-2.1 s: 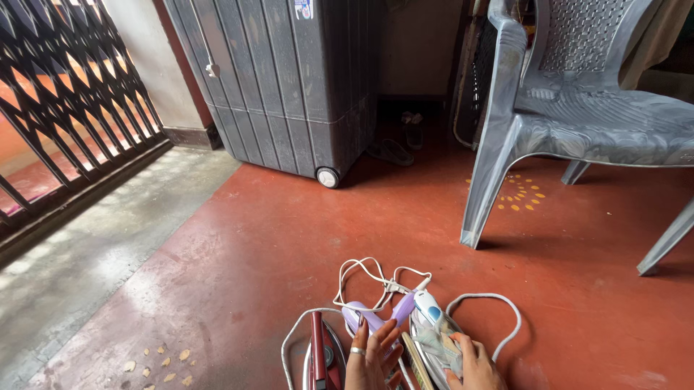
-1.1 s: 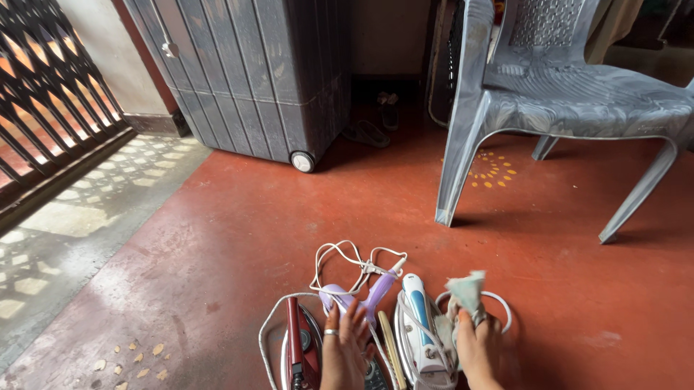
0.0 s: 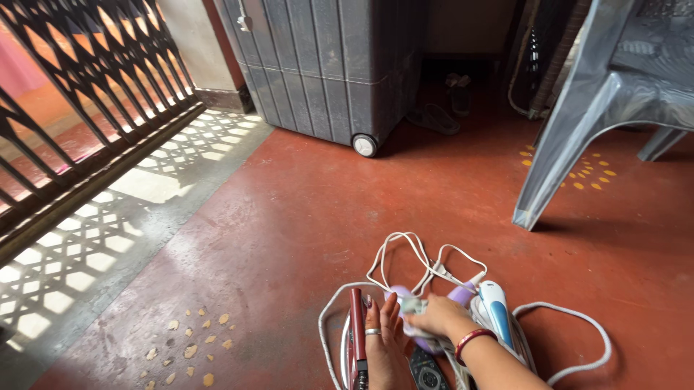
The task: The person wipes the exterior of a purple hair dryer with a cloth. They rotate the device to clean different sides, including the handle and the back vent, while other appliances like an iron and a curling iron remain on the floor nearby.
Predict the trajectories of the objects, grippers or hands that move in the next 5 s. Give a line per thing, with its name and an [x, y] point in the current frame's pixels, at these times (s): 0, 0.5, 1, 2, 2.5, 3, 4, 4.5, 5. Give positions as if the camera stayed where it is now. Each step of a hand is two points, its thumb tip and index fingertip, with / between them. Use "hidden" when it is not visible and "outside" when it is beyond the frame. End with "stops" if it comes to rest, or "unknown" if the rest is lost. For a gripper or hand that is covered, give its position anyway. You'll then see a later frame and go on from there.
purple hair dryer: [418, 305] [400, 338] [416, 298] [395, 278] [404, 260] [406, 274] [409, 294] [402, 288] [418, 307]
grey-green cloth: [413, 308] [406, 345] [446, 327] [392, 310] [404, 285] [421, 289] [444, 298] [423, 314] [459, 301]
left hand: [369, 304]/[392, 296] [368, 307]/[382, 296] [397, 319]/[401, 285] [392, 340]/[381, 288] [426, 330]/[385, 265] [434, 345]/[385, 275] [418, 350]/[399, 297] [417, 343]/[393, 299] [398, 353]/[394, 303]
right hand: [402, 320]/[430, 298] [401, 365]/[421, 342] [439, 297]/[418, 308] [386, 314]/[397, 274] [400, 304]/[411, 256] [422, 296]/[438, 273] [459, 308]/[455, 271] [427, 330]/[439, 271] [461, 301]/[437, 272]

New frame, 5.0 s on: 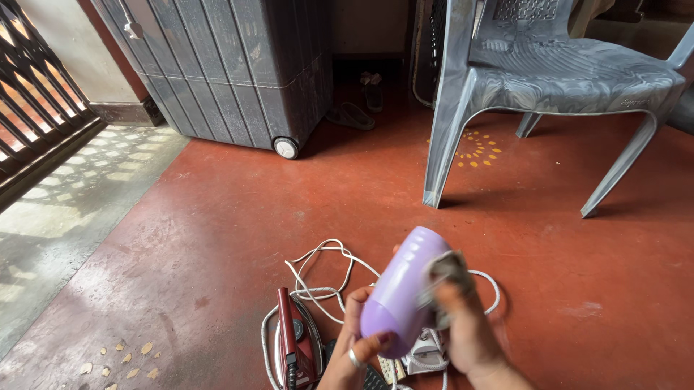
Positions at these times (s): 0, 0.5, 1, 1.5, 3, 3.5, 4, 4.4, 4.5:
purple hair dryer: [403, 292] [417, 312] [393, 291] [380, 282] [382, 305] [376, 310] [374, 309] [355, 305] [356, 305]
grey-green cloth: [444, 284] [479, 281] [426, 300] [414, 317] [452, 301] [452, 303] [457, 281] [428, 293] [428, 283]
left hand: [384, 339]/[379, 289] [383, 339]/[394, 305] [378, 323]/[359, 286] [394, 326]/[367, 287] [381, 337]/[356, 304] [378, 347]/[354, 307] [360, 329]/[340, 301] [327, 319]/[327, 290] [334, 319]/[324, 289]
right hand: [445, 284]/[421, 256] [500, 253]/[433, 234] [384, 306]/[411, 274] [399, 311]/[427, 260] [410, 293]/[431, 255] [415, 291]/[437, 245] [438, 267]/[437, 265] [401, 305]/[414, 279] [404, 290]/[410, 286]

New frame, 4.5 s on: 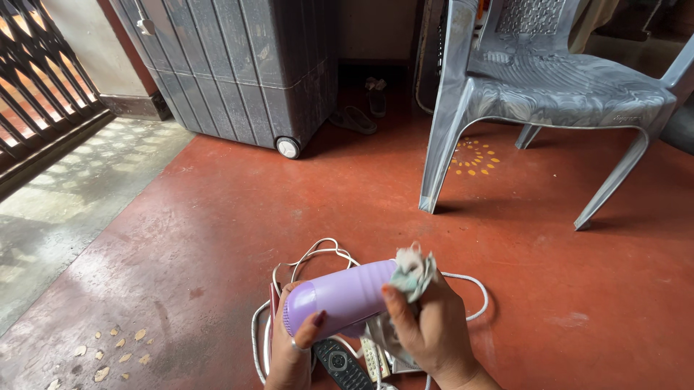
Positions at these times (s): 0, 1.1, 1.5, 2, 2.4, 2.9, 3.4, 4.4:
purple hair dryer: [343, 300] [330, 338] [316, 308] [355, 337] [376, 312] [365, 265] [382, 314] [356, 288]
grey-green cloth: [411, 280] [352, 326] [336, 298] [378, 297] [405, 271] [356, 308] [380, 270] [373, 277]
left hand: [320, 312]/[313, 284] [359, 346]/[344, 292] [333, 304]/[325, 283] [310, 320]/[329, 285] [340, 315]/[353, 306] [361, 319]/[355, 293] [380, 337]/[368, 313] [362, 325]/[347, 299]
right hand: [387, 285]/[394, 282] [348, 366]/[353, 293] [352, 360]/[349, 272] [368, 364]/[354, 290] [394, 291]/[378, 302] [384, 313]/[360, 286] [396, 291]/[379, 269] [367, 309]/[373, 257]

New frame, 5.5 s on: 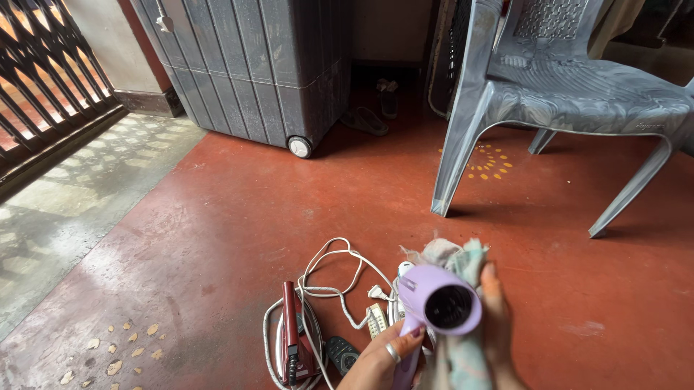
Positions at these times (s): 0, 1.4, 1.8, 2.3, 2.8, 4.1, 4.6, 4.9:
purple hair dryer: [432, 301] [380, 265] [374, 260] [379, 261] [384, 268] [376, 264] stops
grey-green cloth: [461, 303] [439, 327] [439, 322] [432, 289] [453, 329] [433, 306] [407, 304] [441, 281]
left hand: [417, 336]/[434, 325] [368, 301]/[368, 305] [366, 294]/[360, 302] [365, 297]/[371, 300] [371, 300]/[361, 294] [369, 302]/[367, 299] [363, 297]/[369, 284] [371, 304]/[366, 286]
right hand: [491, 270]/[457, 264] [437, 301]/[479, 248] [444, 284]/[451, 247] [431, 298]/[455, 241] [465, 267]/[463, 244] [464, 275]/[474, 256] [422, 305]/[437, 260] [453, 270]/[448, 285]

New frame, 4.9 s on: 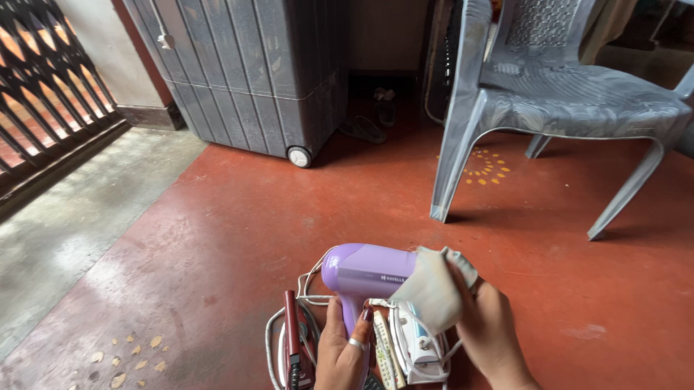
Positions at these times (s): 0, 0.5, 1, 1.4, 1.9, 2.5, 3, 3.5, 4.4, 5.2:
purple hair dryer: [369, 272] [368, 267] [386, 272] [361, 267] [371, 276] [387, 280] [380, 283] [389, 279] [379, 282] [374, 274]
grey-green cloth: [436, 287] [399, 313] [439, 302] [442, 276] [426, 299] [459, 310] [430, 293] [442, 312] [440, 290] [424, 284]
left hand: [367, 312]/[362, 293] [357, 299]/[360, 288] [378, 312]/[377, 297] [354, 304]/[360, 297] [357, 311]/[363, 307] [372, 318]/[364, 291] [367, 312]/[371, 295] [374, 313]/[370, 289] [365, 319]/[365, 307] [376, 317]/[368, 289]
right hand: [447, 276]/[443, 291] [422, 316]/[424, 284] [444, 291]/[455, 271] [450, 281]/[456, 257] [429, 317]/[420, 272] [454, 295]/[432, 298] [433, 306]/[428, 280] [451, 287]/[437, 281] [445, 303]/[436, 273] [433, 295]/[440, 252]

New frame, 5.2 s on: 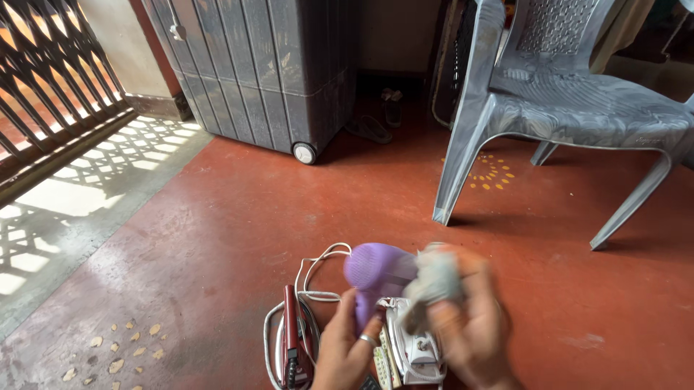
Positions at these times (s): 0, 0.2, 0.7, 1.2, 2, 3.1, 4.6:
purple hair dryer: [380, 273] [476, 317] [426, 299] [422, 322] [361, 259] [202, 256] [358, 304]
grey-green cloth: [432, 285] [411, 302] [468, 342] [447, 325] [404, 326] [365, 361] [418, 333]
left hand: [380, 315]/[373, 287] [416, 356]/[410, 309] [412, 344]/[402, 308] [410, 363]/[411, 313] [365, 310]/[367, 282] [244, 282]/[237, 244] outside/[405, 369]
right hand: [440, 296]/[448, 253] [386, 330]/[390, 301] [455, 306]/[471, 277] [431, 306]/[439, 276] [393, 331]/[412, 294] [348, 364]/[344, 337] [405, 337]/[402, 302]

